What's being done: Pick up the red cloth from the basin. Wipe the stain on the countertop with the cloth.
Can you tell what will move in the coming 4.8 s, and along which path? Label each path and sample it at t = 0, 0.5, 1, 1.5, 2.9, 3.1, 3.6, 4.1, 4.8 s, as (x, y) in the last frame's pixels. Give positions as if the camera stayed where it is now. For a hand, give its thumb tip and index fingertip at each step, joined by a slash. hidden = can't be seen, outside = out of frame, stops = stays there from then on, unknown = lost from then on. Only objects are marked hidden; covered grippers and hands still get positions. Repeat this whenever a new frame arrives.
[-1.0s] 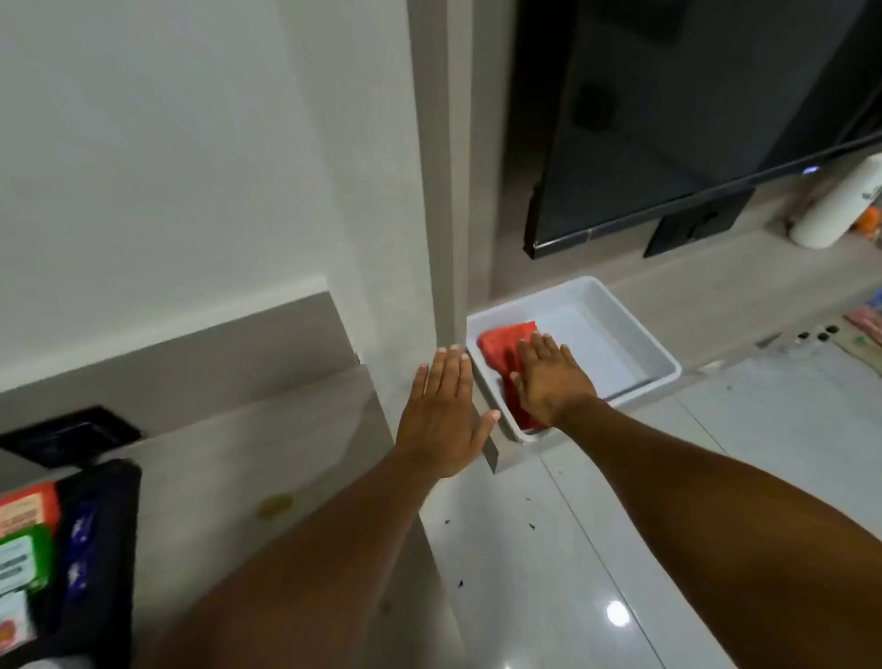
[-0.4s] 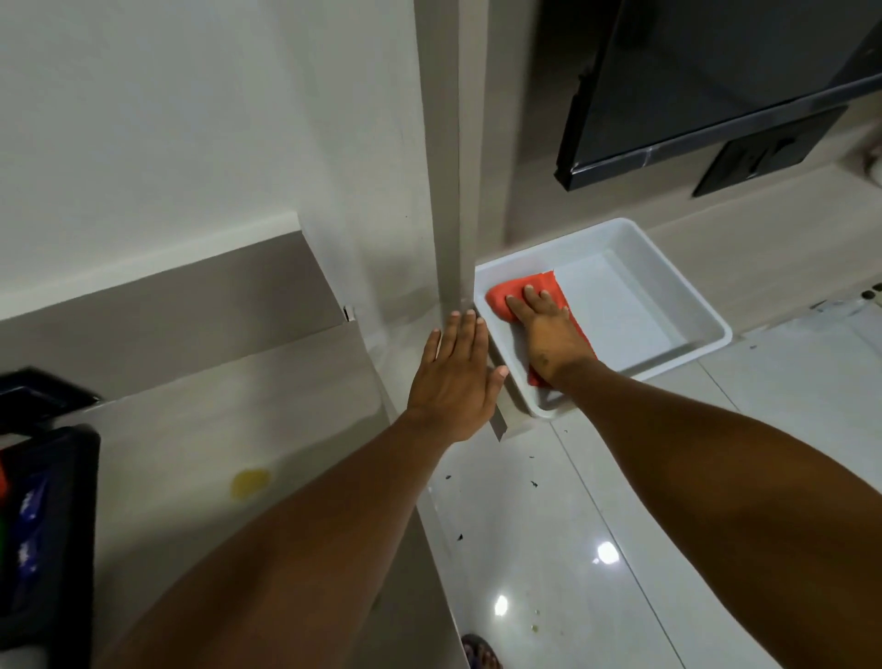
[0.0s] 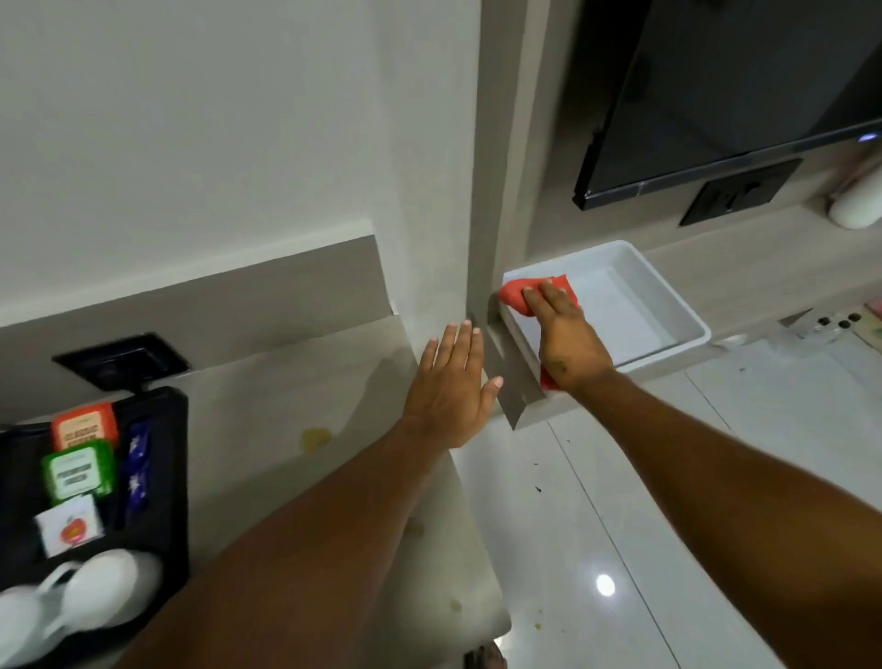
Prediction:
red cloth: (546, 320) (453, 552) (435, 573) (419, 472) (342, 381) (313, 393) (268, 419) (278, 438) (370, 439)
left hand: (494, 379)/(474, 333) (315, 616)/(279, 546) (282, 648)/(247, 574) (281, 649)/(249, 574) (281, 651)/(244, 572) stops
right hand: (527, 350)/(529, 285) (429, 556)/(435, 496) (384, 564)/(411, 506) (383, 464)/(399, 424) (316, 392)/(310, 367) (291, 410)/(277, 391) (241, 441)/(224, 428) (259, 462)/(233, 449) (342, 446)/(332, 415)

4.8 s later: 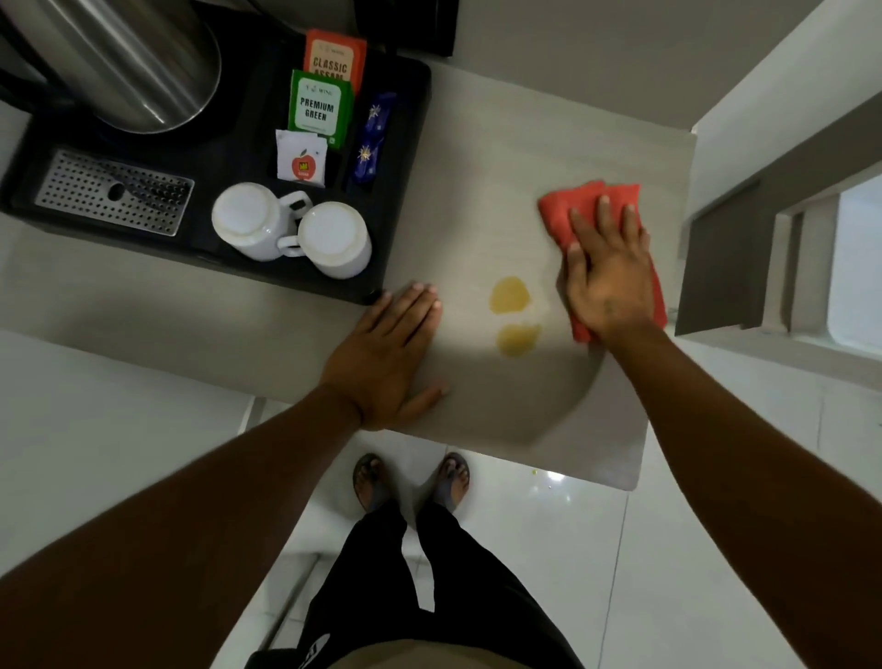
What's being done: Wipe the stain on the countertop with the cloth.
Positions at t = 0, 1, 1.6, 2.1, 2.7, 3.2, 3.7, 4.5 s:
red cloth: (605, 257) (583, 332) (547, 363) (507, 395) (527, 411) (621, 278) (496, 251) (695, 326)
left hand: (444, 378)/(432, 299) (442, 380)/(431, 302) (431, 390)/(414, 309) (419, 398)/(406, 320) (419, 401)/(410, 316) (430, 389)/(417, 302) (433, 394)/(421, 303) (557, 347)/(533, 266)
right hand: (576, 246)/(579, 207) (550, 324)/(565, 283) (515, 357)/(528, 316) (473, 384)/(495, 345) (499, 395)/(520, 361) (598, 253)/(619, 229) (461, 240)/(477, 209) (709, 330)/(726, 281)

